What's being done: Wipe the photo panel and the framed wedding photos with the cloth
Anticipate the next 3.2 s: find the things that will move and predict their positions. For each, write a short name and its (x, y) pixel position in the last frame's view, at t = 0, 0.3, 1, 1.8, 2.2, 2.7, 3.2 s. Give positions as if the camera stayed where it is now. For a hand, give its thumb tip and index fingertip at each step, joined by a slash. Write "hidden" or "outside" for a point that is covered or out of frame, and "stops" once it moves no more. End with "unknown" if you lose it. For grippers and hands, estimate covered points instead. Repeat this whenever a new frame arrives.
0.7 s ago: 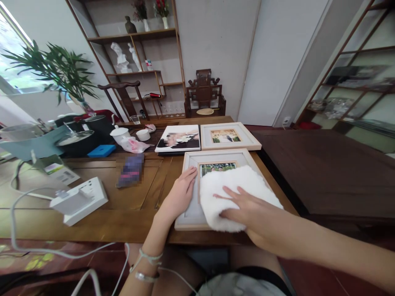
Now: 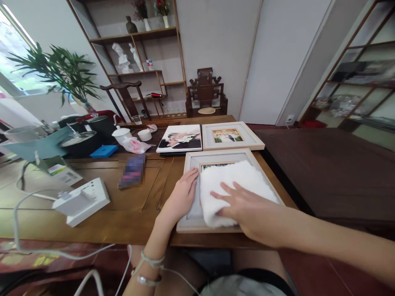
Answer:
white fluffy cloth: (235, 189) (239, 214) (221, 186) (210, 164) (205, 154) (252, 151) (265, 209)
left hand: (196, 180)/(203, 173) (196, 181)/(202, 173) (191, 176)/(197, 166) (199, 182)/(201, 173) stops
right hand: (242, 215)/(215, 213) (271, 234)/(239, 254) (214, 218)/(192, 201) unknown

